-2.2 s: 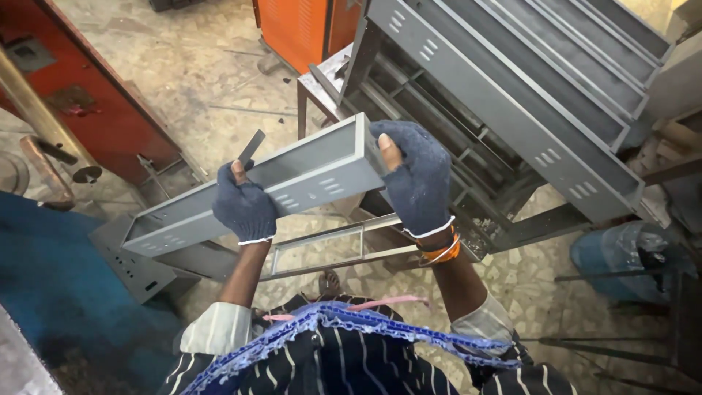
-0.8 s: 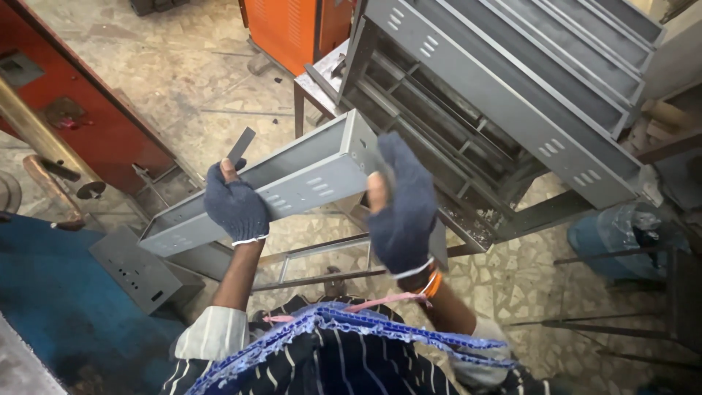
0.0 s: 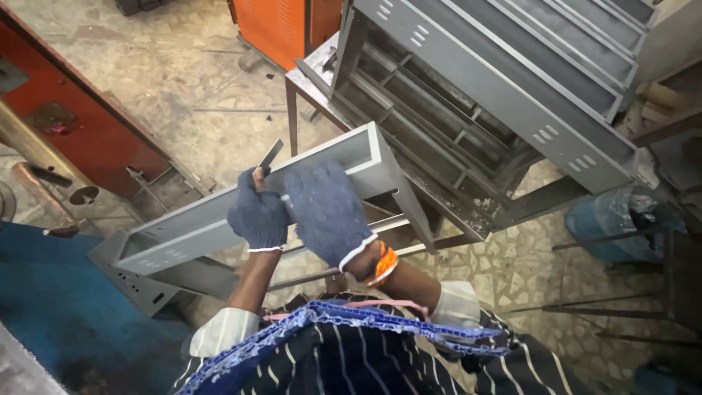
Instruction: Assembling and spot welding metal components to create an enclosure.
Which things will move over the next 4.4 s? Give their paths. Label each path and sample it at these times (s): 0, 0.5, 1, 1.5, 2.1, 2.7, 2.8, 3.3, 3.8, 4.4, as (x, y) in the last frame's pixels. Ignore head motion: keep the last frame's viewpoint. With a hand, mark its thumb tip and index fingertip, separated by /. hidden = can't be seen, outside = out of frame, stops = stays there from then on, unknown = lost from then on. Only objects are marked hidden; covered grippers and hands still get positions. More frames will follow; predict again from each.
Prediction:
grey vented sheet-metal enclosure frame: (263, 219) (244, 213) (260, 195) (273, 181) (245, 175) (277, 195) (280, 195) (281, 221) (224, 260) (186, 285)
small flat metal strip: (269, 157) (292, 165) (248, 150) (273, 123) (315, 136) (130, 105) (92, 81) (214, 150) (227, 177) (152, 203)
left hand: (255, 169)/(261, 170) (281, 174)/(282, 174) (236, 160)/(233, 163) (257, 133)/(258, 135) (301, 149)/(301, 143) (133, 139)/(133, 123) (63, 110)/(77, 101) (194, 151)/(190, 170) (204, 179)/(218, 199) (123, 215)/(146, 239)
right hand: (296, 222)/(292, 187) (296, 208)/(305, 208) (323, 206)/(336, 196) (345, 197)/(359, 185) (295, 200)/(301, 195) (301, 204)/(320, 203) (309, 205)/(328, 206) (333, 225)/(355, 221) (290, 224)/(298, 193) (228, 243)/(227, 195)

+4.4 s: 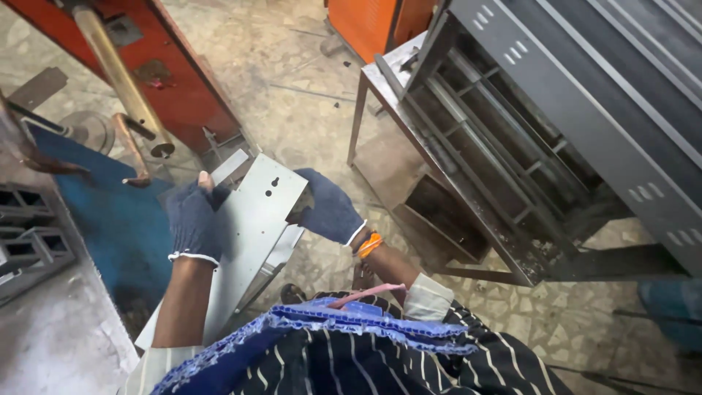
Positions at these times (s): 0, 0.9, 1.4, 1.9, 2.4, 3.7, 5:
grey vented sheet-metal enclosure frame: (241, 247) (232, 258) (230, 269) (209, 300) (148, 316) (109, 261) (90, 270)
small flat metal strip: (228, 168) (199, 182) (191, 201) (154, 242) (84, 262) (53, 188) (150, 186)
left hand: (204, 173)/(217, 198) (176, 194)/(192, 204) (168, 213)/(191, 222) (132, 261)/(155, 260) (57, 285)/(86, 280) (23, 202)/(56, 217) (31, 224)/(35, 209)
right hand: (284, 218)/(293, 174) (272, 225)/(279, 185) (269, 237)/(267, 189) (242, 260)/(227, 206) (181, 272)/(155, 217) (135, 206)/(109, 141) (153, 190)/(150, 181)

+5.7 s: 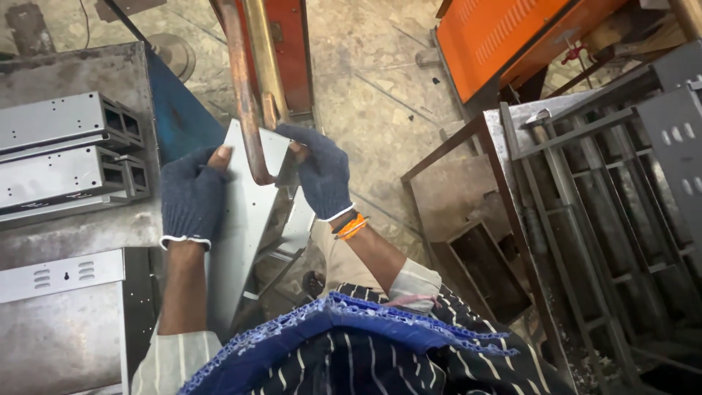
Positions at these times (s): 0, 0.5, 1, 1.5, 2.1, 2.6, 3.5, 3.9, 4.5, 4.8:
right hand: (303, 150)/(286, 129) (278, 130)/(263, 127) (290, 142)/(272, 122) (292, 145)/(276, 124) (292, 141)/(282, 124) (294, 144)/(283, 130) (265, 174)/(289, 129) (268, 169)/(290, 125) (275, 179)/(291, 138) (270, 176)/(289, 124)

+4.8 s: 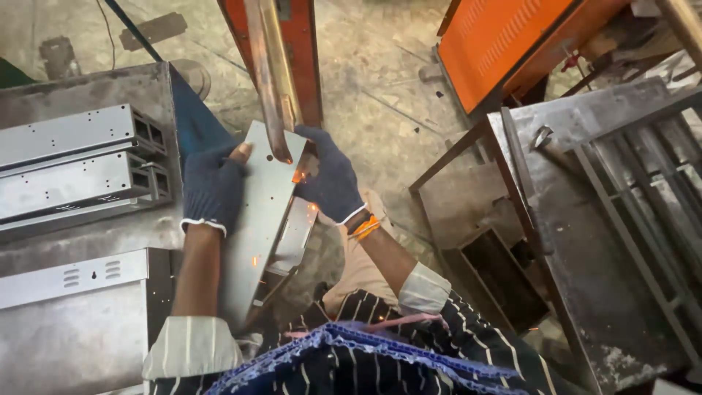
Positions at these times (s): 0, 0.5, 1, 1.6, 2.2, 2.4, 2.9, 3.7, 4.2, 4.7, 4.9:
grey vented sheet-metal enclosure frame: (257, 219) (258, 217) (258, 219) (218, 225) (216, 220) (222, 221) (248, 252) (328, 264) (399, 260) (388, 226) (410, 217)
small flat metal strip: hidden hidden hidden hidden hidden hidden hidden (384, 213) (423, 192) (464, 164) (468, 149)
left hand: (245, 144)/(243, 159) (248, 139)/(242, 157) (248, 139)/(245, 155) (245, 143)/(238, 142) (247, 142)/(239, 139) (248, 145)/(238, 145) (247, 163)/(235, 178) (315, 197)/(304, 203) (427, 197)/(415, 173) (465, 167)/(450, 180) (469, 153)/(456, 168)
right hand: (283, 179)/(300, 129) (300, 179)/(298, 123) (307, 168)/(298, 125) (310, 209)/(297, 151) (305, 207)/(301, 146) (313, 209)/(300, 146) (316, 201)/(313, 161) (396, 230)/(394, 214) (445, 190)/(438, 180) (455, 253)/(464, 241) (463, 260)/(475, 261)

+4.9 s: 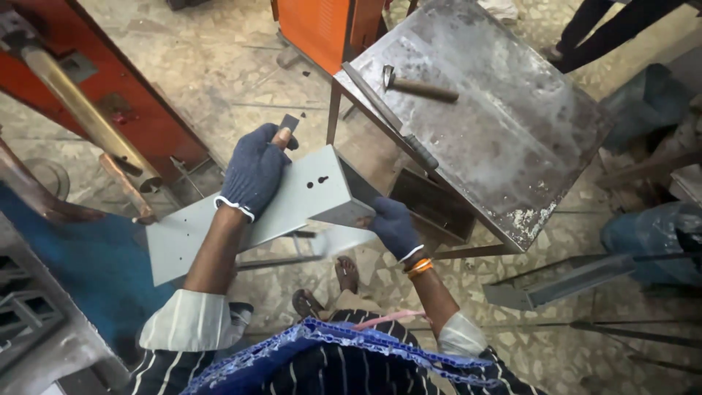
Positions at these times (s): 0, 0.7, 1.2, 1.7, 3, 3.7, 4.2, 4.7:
grey vented sheet-metal enclosure frame: (269, 217) (447, 195) (548, 79) (535, 34) (570, 7) (507, 22) stops
small flat metal strip: (287, 127) (304, 117) (364, 84) (374, 73) (398, 55) (321, 100) (231, 194) hidden
left hand: (286, 132)/(291, 149) (271, 103)/(280, 109) (365, 82)/(374, 98) (383, 74)/(390, 91) (399, 54)/(405, 74) (327, 82)/(342, 98) (230, 190)/(243, 182) (106, 354)/(117, 368)
right hand: (358, 222)/(370, 217) (435, 164)/(459, 150) (479, 8)/(508, 8) (478, 2)/outside outside (390, 18)/outside (290, 137)/(293, 134) (234, 238)/(254, 228)

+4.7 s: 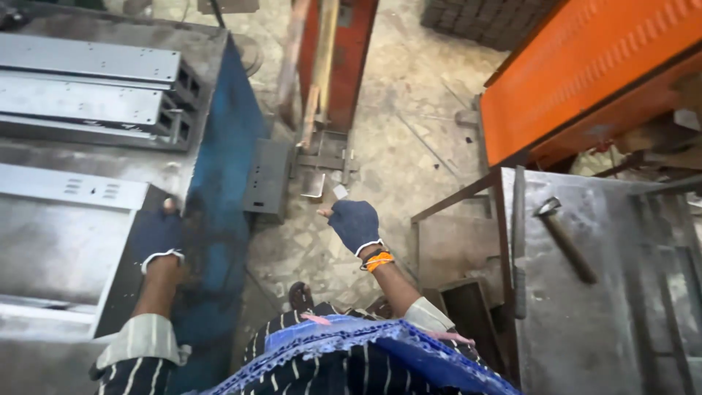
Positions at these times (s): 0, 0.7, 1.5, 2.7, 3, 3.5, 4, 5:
small flat metal strip: hidden hidden hidden (280, 259) (258, 273) (209, 254) (229, 202) (246, 125)
grey vented sheet-metal enclosure frame: (66, 252) (56, 238) (262, 247) (421, 303) (377, 299) (304, 256) (291, 216) (233, 177)
left hand: (171, 201)/(165, 216) (169, 229)/(156, 241) (393, 229)/(393, 223) (290, 252)/(295, 246) (264, 259)/(274, 258) (214, 235)/(228, 236) (221, 191)/(249, 204) (252, 127)/(258, 109)
right hand: (319, 212)/(338, 219) (311, 246)/(312, 240) (382, 228)/(374, 226) (395, 269)/(384, 237) (358, 263)/(342, 230) (330, 215)/(322, 188) (325, 203)/(335, 179) (291, 214)/(311, 140)

